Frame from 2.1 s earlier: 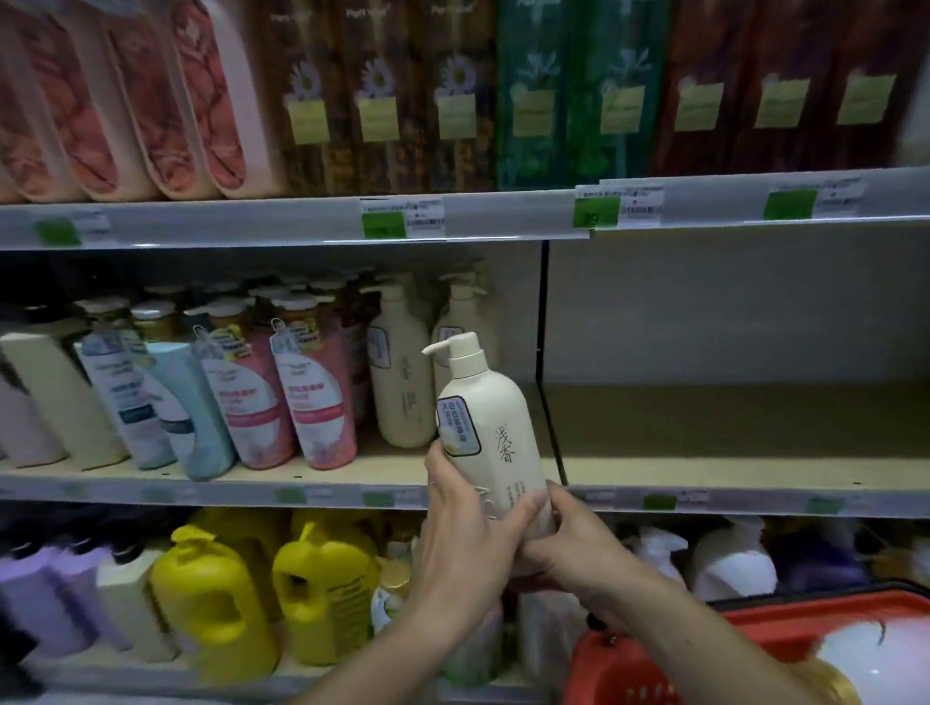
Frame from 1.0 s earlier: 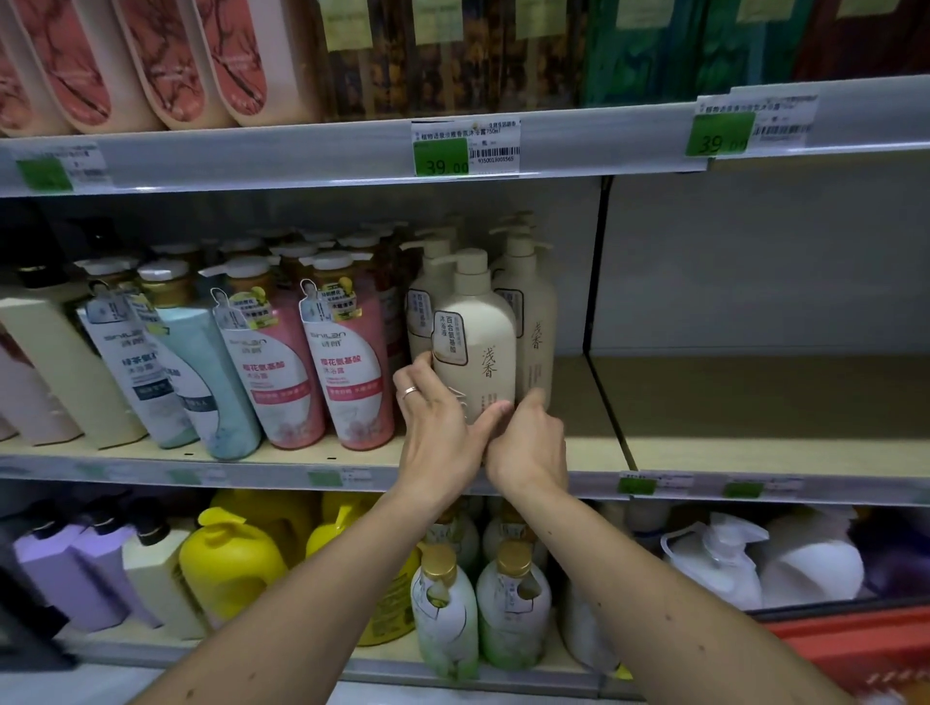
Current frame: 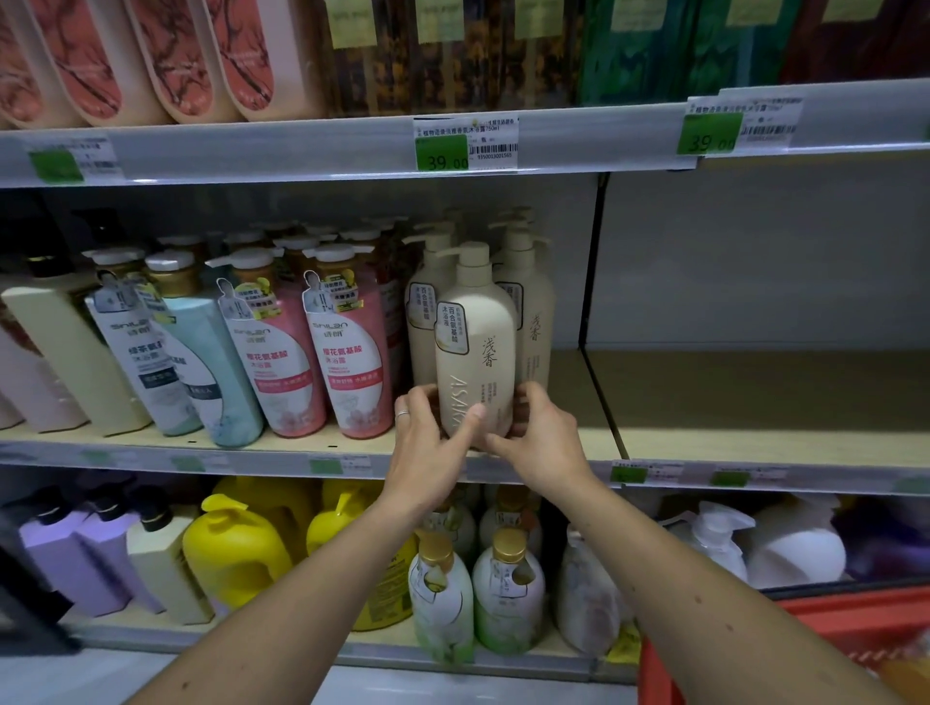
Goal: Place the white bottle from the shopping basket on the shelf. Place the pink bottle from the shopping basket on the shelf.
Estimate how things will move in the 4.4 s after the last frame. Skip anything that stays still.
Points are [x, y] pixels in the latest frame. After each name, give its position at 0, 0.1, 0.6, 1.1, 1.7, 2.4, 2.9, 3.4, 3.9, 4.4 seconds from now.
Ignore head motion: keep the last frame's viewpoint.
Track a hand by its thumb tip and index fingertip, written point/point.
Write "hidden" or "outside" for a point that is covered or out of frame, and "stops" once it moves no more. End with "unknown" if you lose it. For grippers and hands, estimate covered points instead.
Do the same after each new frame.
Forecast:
left hand: [474, 407]/[442, 389] [444, 400]/[427, 380] [445, 396]/[424, 363] [477, 415]/[428, 372] [467, 417]/[427, 371] [463, 423]/[432, 369] [509, 421]/[487, 371] [882, 597]/[854, 520] outside outside
right hand: [476, 440]/[504, 396] [476, 441]/[510, 393] [468, 404]/[528, 370] [477, 408]/[538, 351] [482, 397]/[535, 351] [491, 427]/[511, 365] [531, 425]/[543, 372] [901, 556]/[865, 525] outside outside

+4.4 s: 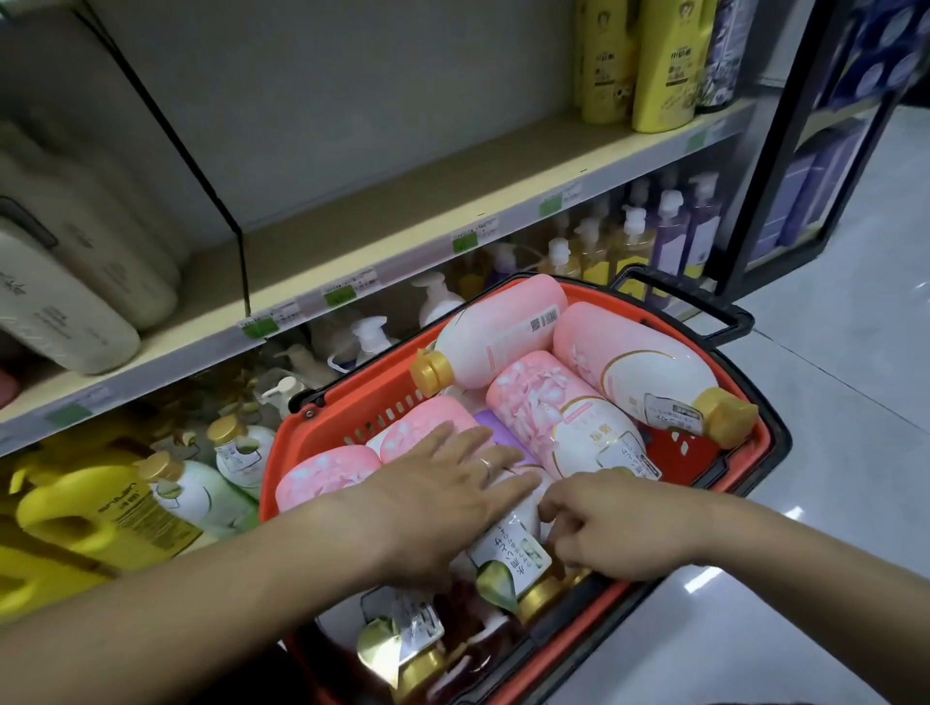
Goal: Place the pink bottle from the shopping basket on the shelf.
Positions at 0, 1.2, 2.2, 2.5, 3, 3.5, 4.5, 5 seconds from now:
pink floral bottle with gold pump: [472, 501] [494, 475] [300, 248] [258, 221] [224, 216] [209, 198] [195, 186] [195, 186]
left hand: [461, 568]/[542, 461] [462, 526]/[518, 436] [299, 247]/[295, 202] [255, 186]/[262, 196] [250, 225]/[235, 228] [243, 211]/[190, 200] [214, 207]/[170, 220] [222, 235]/[173, 215]
right hand: [564, 535]/[554, 535] [476, 525]/[525, 455] [297, 348]/[322, 287] [256, 292]/[300, 254] [226, 263]/[269, 249] [228, 271]/[253, 228] [217, 208]/[238, 208] [232, 228]/[227, 188]

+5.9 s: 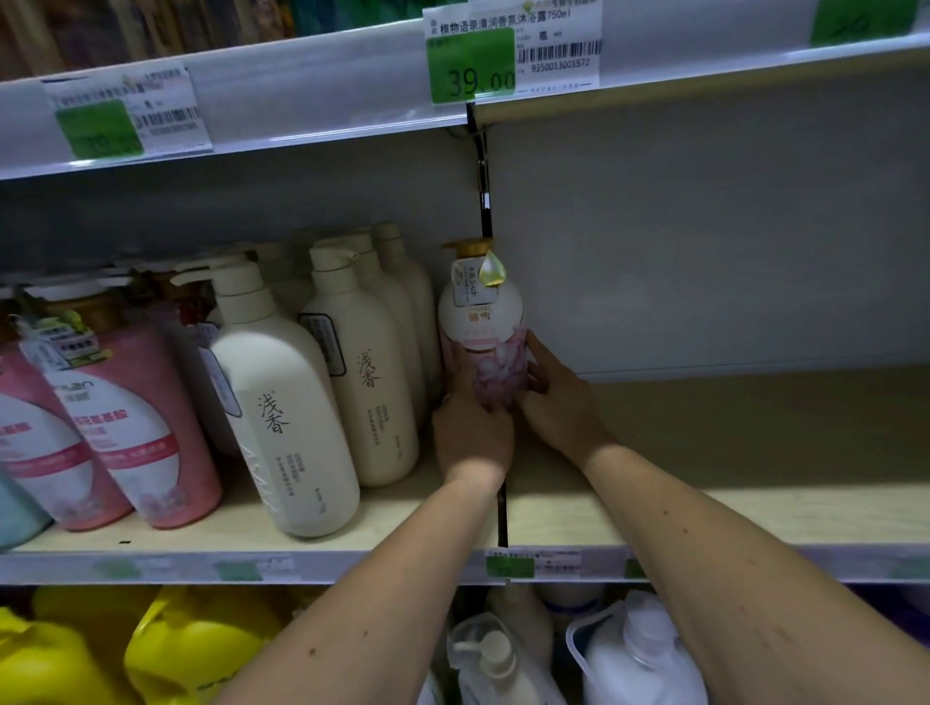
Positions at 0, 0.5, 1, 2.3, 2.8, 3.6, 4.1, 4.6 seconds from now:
pink floral bottle with gold pump: hidden hidden outside outside outside outside [682, 524] [583, 391]
left hand: [487, 406]/[457, 341] [493, 403]/[457, 345] [518, 446]/[503, 397] unknown
right hand: [513, 384]/[517, 332] [503, 391]/[517, 341] [564, 456]/[566, 417] unknown

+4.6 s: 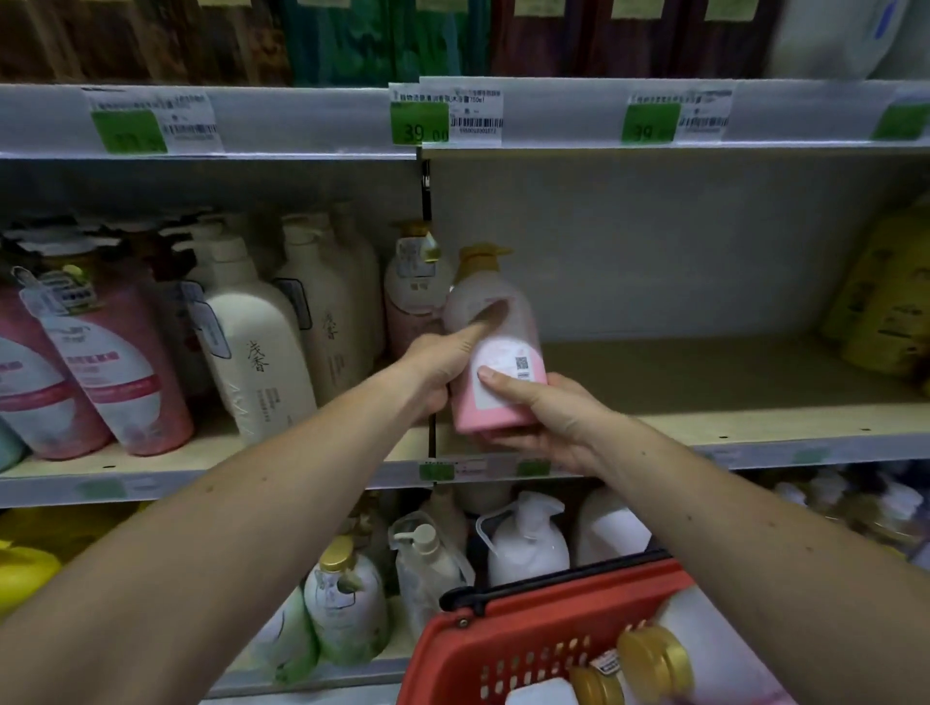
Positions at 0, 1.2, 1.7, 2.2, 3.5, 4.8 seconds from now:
pink floral bottle with gold pump: [493, 346] [503, 307] stops
red shopping basket: [596, 647] [596, 647] [596, 647] outside [587, 498] [587, 498]
left hand: [516, 310]/[492, 342] [519, 311]/[477, 288] [510, 556]/[486, 535] [456, 637]/[430, 644] [513, 494]/[459, 519] [532, 327]/[459, 302]
right hand: [477, 380]/[499, 380] [487, 355]/[520, 336] [703, 491]/[712, 495] [833, 545]/[800, 531] [686, 412]/[701, 421] [485, 363]/[522, 312]

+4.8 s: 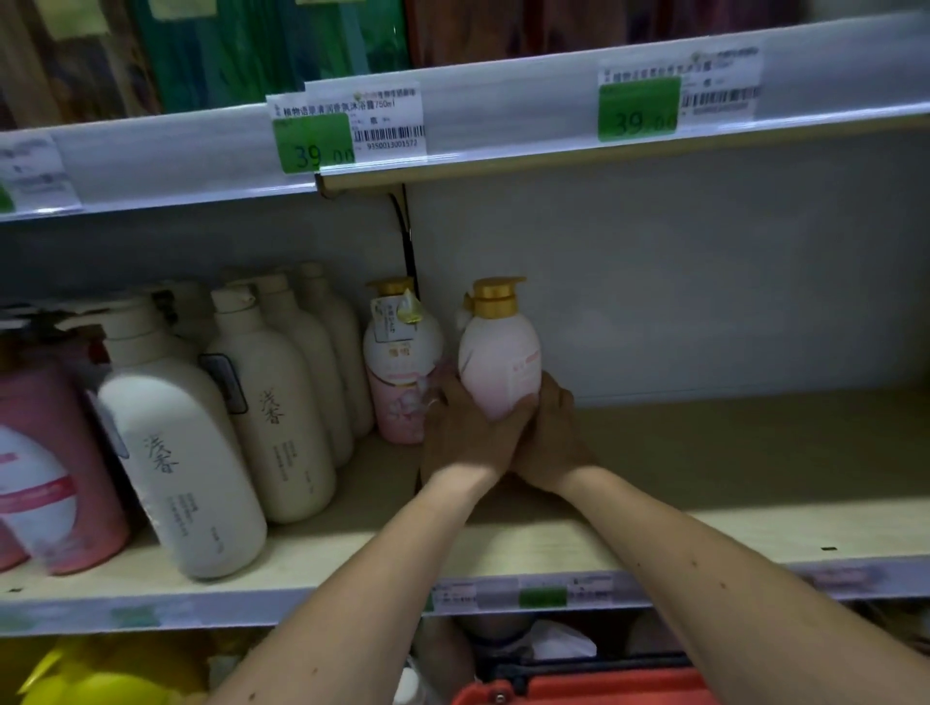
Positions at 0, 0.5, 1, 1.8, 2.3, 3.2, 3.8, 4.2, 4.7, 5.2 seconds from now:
left hand: [535, 394]/[450, 366] [528, 421]/[482, 388] [539, 430]/[480, 371] [483, 403]/[443, 378] [492, 414]/[456, 371] [482, 404]/[474, 372] [491, 408]/[470, 368] [480, 413]/[474, 376] [487, 410]/[480, 371] [506, 436]/[492, 424]
right hand: [483, 440]/[529, 374] [494, 450]/[529, 384] [492, 449]/[530, 399] [490, 420]/[522, 376] [489, 411]/[520, 357] [489, 404]/[523, 346] [489, 408]/[519, 348] [506, 423]/[508, 366] [504, 419]/[510, 368] [555, 464]/[556, 414]

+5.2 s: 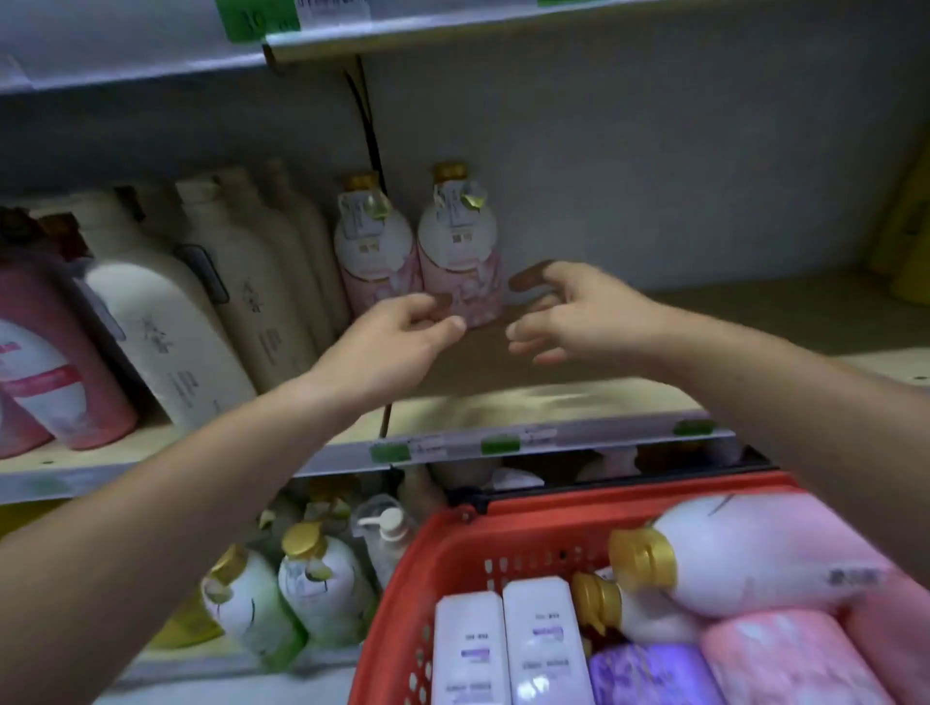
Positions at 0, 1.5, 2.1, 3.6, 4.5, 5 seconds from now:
pink floral bottle with gold pump: [756, 552] [764, 552] [716, 442] [381, 289] [376, 291] [395, 289]
left hand: [466, 314]/[456, 309] [743, 626]/[689, 514] [698, 449]/[631, 371] [404, 288]/[367, 256] [404, 309]/[334, 292] [412, 333]/[339, 302]
right hand: [509, 337]/[513, 298] [832, 607]/[791, 493] [777, 508]/[747, 441] [364, 344]/[420, 306] [386, 360]/[421, 309] [407, 351]/[425, 335]

